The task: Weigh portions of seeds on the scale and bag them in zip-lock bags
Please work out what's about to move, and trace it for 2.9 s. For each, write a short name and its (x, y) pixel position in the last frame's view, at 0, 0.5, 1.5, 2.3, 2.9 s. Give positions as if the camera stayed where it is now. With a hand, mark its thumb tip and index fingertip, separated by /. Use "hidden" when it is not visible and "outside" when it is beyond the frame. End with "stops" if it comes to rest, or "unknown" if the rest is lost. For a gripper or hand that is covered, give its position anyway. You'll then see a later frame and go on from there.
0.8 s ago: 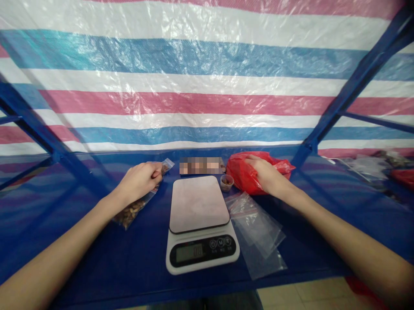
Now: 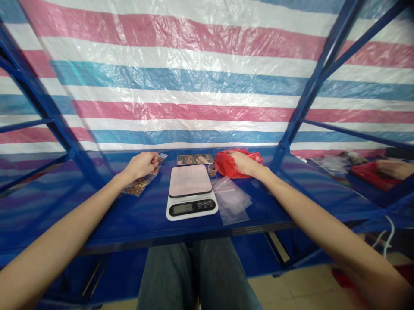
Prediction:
right hand: (224, 165)/(218, 164) (226, 163)/(220, 165) (229, 162)/(220, 165) (234, 147)/(228, 150) (215, 167)/(210, 171)

